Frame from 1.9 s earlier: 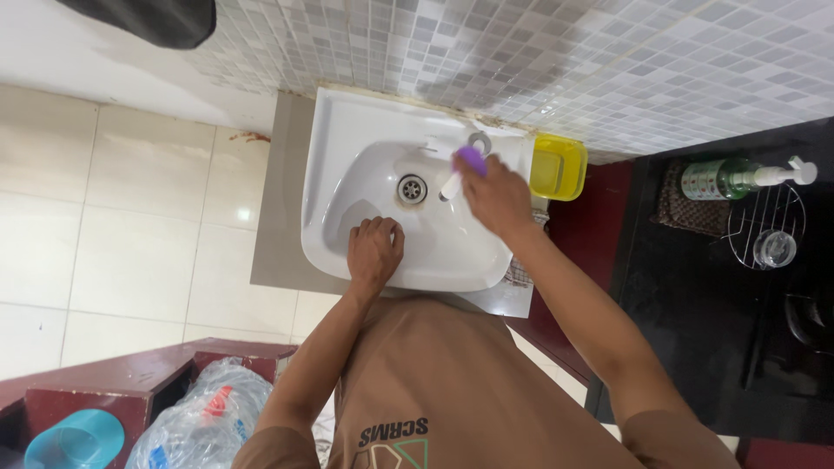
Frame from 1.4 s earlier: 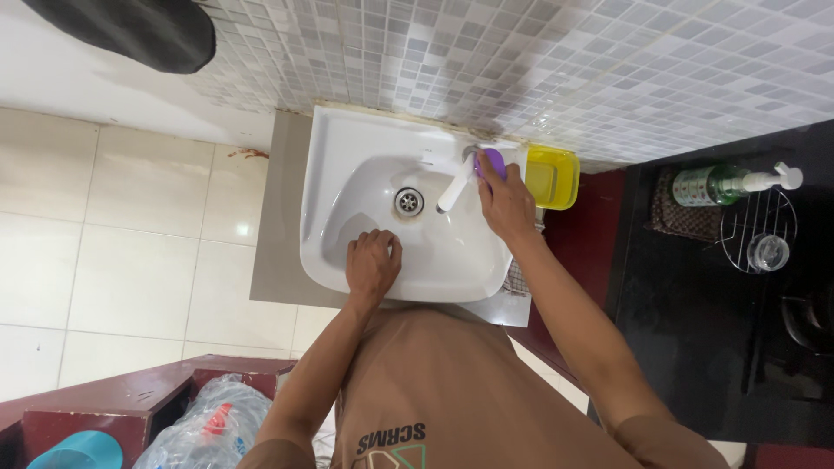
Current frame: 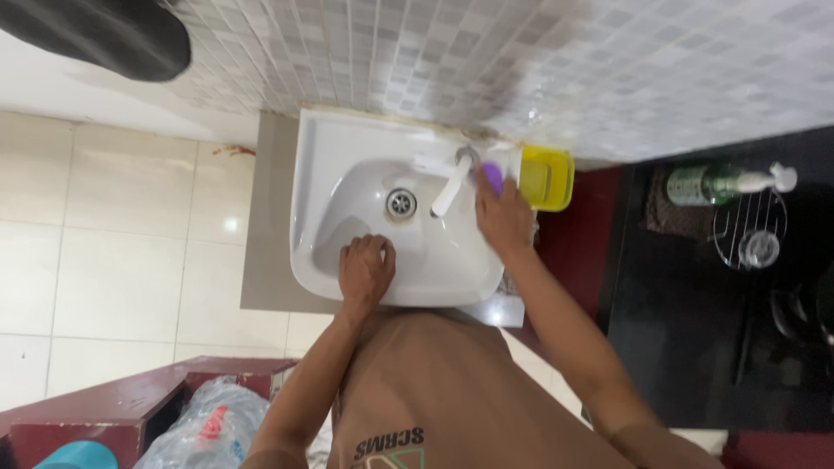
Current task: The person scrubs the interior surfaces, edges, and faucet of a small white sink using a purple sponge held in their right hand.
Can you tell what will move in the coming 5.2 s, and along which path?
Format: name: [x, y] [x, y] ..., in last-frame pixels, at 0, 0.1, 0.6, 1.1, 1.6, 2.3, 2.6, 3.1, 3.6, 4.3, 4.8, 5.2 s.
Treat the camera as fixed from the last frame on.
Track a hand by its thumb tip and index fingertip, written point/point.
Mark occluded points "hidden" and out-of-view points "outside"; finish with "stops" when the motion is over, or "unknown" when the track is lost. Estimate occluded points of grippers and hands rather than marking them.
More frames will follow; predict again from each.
purple scrubbing sponge: [490, 177] [508, 162] [489, 166] [487, 175] [483, 183] [493, 169] [483, 158] [461, 176] [450, 190] [445, 199] [494, 162] [496, 150]
left hand: [386, 244]/[384, 248] [387, 246]/[385, 251] [388, 248]/[387, 252] [390, 246]/[388, 251] [388, 250]/[386, 254] [391, 250]/[389, 253] [389, 252]/[385, 254] [447, 220]/[437, 197] [446, 211]/[440, 203] [443, 218]/[438, 214] [446, 197]/[438, 216] [440, 208]/[440, 207]
right hand: [480, 195]/[481, 166] [491, 184]/[494, 155] [476, 181]/[480, 151] [475, 199]/[477, 169] [470, 203]/[471, 175] [481, 180]/[484, 152] [472, 175]/[468, 148] [454, 198]/[445, 172] [446, 215]/[434, 189] [444, 220]/[430, 196] [485, 175]/[487, 146] [482, 166]/[488, 140]

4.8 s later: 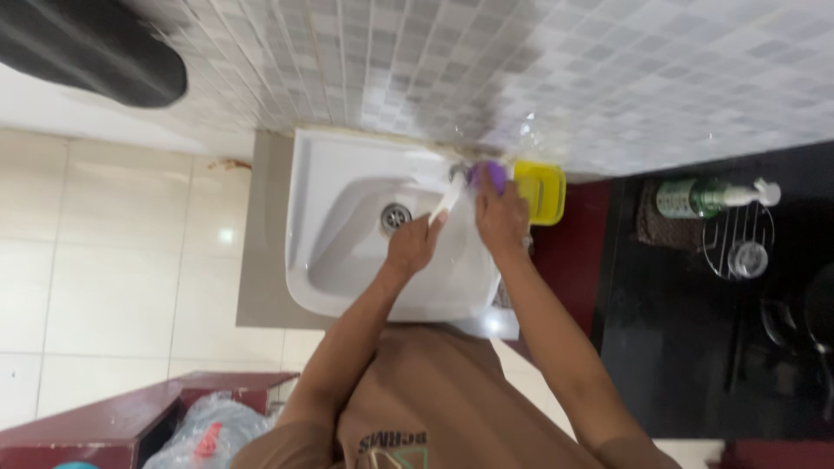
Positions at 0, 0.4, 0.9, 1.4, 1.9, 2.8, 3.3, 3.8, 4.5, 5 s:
purple scrubbing sponge: [490, 177] [492, 165] [505, 176] [505, 191] [489, 200] [484, 233] [492, 243] [488, 272] [431, 292] [442, 300]
left hand: [442, 213]/[434, 230] [436, 222]/[436, 220] [433, 212]/[433, 229] [432, 217]/[432, 218] [434, 217]/[433, 230] [432, 218]/[431, 228] [431, 216]/[431, 231] [423, 232]/[416, 237] [382, 273]/[381, 270] [392, 284]/[390, 283]
right hand: [480, 189]/[483, 162] [478, 180]/[484, 154] [492, 187]/[497, 164] [488, 200]/[499, 176] [474, 213]/[479, 189] [473, 245]/[474, 222] [479, 254]/[481, 233] [476, 286]/[479, 264] [421, 309]/[419, 283] [432, 320]/[431, 293]

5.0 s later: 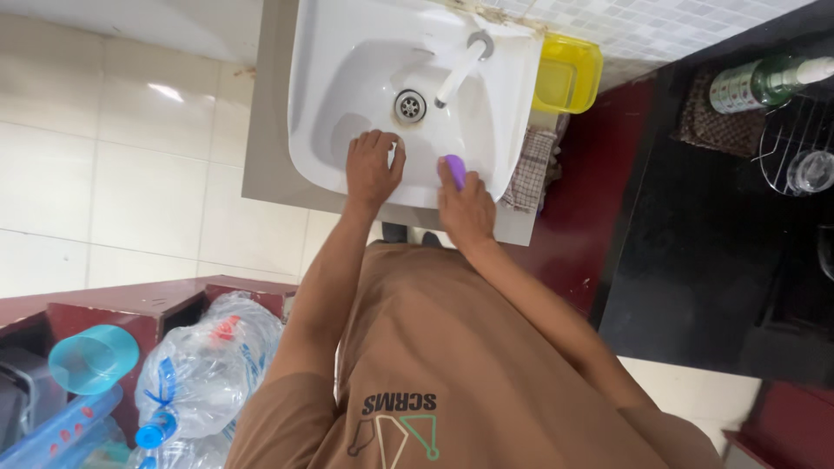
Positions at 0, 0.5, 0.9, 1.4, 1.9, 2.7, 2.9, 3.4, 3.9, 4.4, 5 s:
purple scrubbing sponge: [453, 171] [469, 171] [399, 163] [430, 171] [460, 173] [327, 131] [322, 127] [315, 106] [339, 91] [298, 37] [307, 31]
left hand: [399, 140]/[396, 138] [482, 187]/[473, 162] [413, 177]/[407, 153] [434, 186]/[435, 160] [453, 191]/[467, 166] [334, 146]/[335, 123] [337, 145]/[332, 120] [327, 129]/[324, 102] [334, 107]/[341, 80] [312, 58]/[304, 22] [319, 55]/[313, 18]
right hand: [441, 193]/[442, 162] [505, 169]/[502, 148] [476, 188]/[473, 170] [484, 187]/[477, 176] [481, 184]/[475, 174] [450, 161]/[443, 143] [449, 160]/[441, 141] [428, 149]/[422, 133] [427, 148]/[421, 133] [426, 150]/[420, 133] [418, 151]/[420, 138]

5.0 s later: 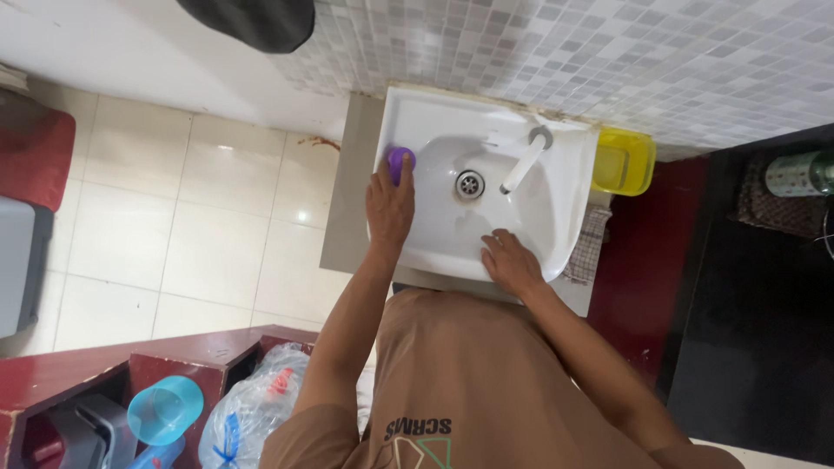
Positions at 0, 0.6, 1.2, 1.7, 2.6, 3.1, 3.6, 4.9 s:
purple scrubbing sponge: [400, 163] [417, 155] [418, 138] [418, 126] [397, 112] [468, 123] [487, 113] [441, 117]
left hand: [407, 179]/[407, 155] [421, 175]/[422, 151] [426, 161]/[423, 135] [428, 143]/[421, 116] [413, 127]/[405, 101] [467, 138]/[469, 113] [491, 133]/[496, 105] [430, 132]/[439, 105]

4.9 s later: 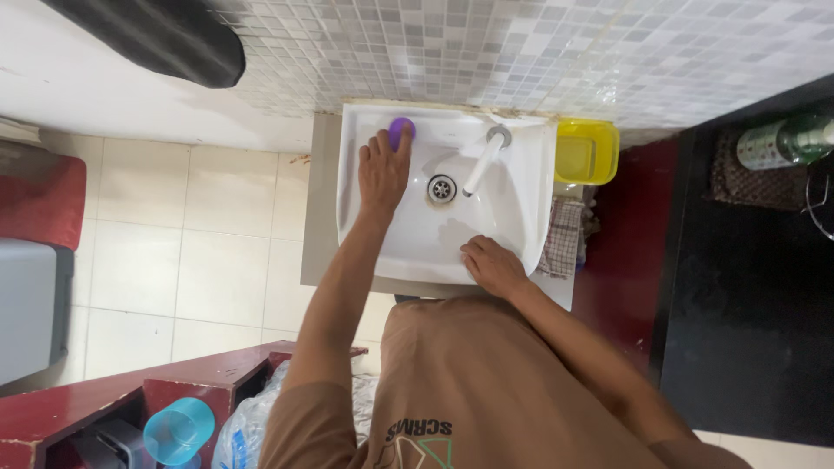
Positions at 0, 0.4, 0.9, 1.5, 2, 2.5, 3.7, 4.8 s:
purple scrubbing sponge: [400, 132] [365, 114] [363, 119] [407, 121] [430, 123] [497, 138] [516, 137] [529, 197]
left hand: [393, 147]/[396, 121] [378, 125]/[364, 103] [378, 127]/[363, 104] [421, 133]/[409, 112] [434, 145]/[433, 113] [497, 155]/[506, 110] [483, 168]/[474, 170] [478, 167]/[467, 159]
right hand: [466, 256]/[465, 249] [466, 259]/[465, 253] [464, 259]/[464, 253] [463, 261]/[463, 255] [459, 260]/[459, 252] [500, 160]/[509, 116] [506, 156]/[515, 128] [518, 220]/[523, 192]

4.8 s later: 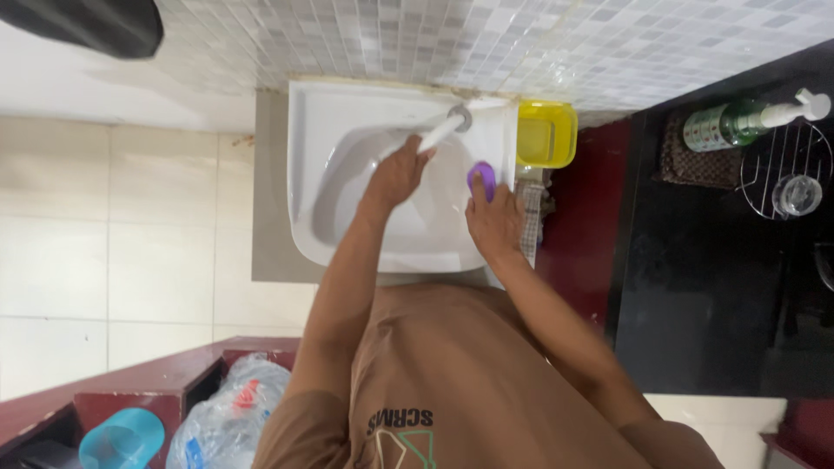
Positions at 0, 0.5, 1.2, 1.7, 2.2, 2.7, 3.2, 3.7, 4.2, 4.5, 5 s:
purple scrubbing sponge: [482, 180] [473, 198] [461, 240] [467, 237] [468, 237] [445, 237] [407, 241] [448, 231] [426, 196] [436, 226] [452, 207]
white faucet spout: [438, 135] [424, 145] stops
left hand: [430, 149]/[418, 141] [403, 186]/[391, 170] [352, 218]/[352, 215] [351, 216]/[351, 217] [351, 221]/[350, 222] [350, 220]/[350, 219] [347, 217]/[346, 210] [351, 222]/[347, 214] [348, 225]/[345, 214] stops
right hand: [471, 203]/[476, 175] [467, 220]/[466, 196] [449, 253]/[460, 228] [457, 255]/[465, 230] [452, 252]/[461, 228] [438, 250]/[439, 228] [402, 262]/[402, 239] [446, 245]/[444, 234] [426, 211]/[426, 189] [430, 234]/[428, 226] [447, 226]/[446, 204]

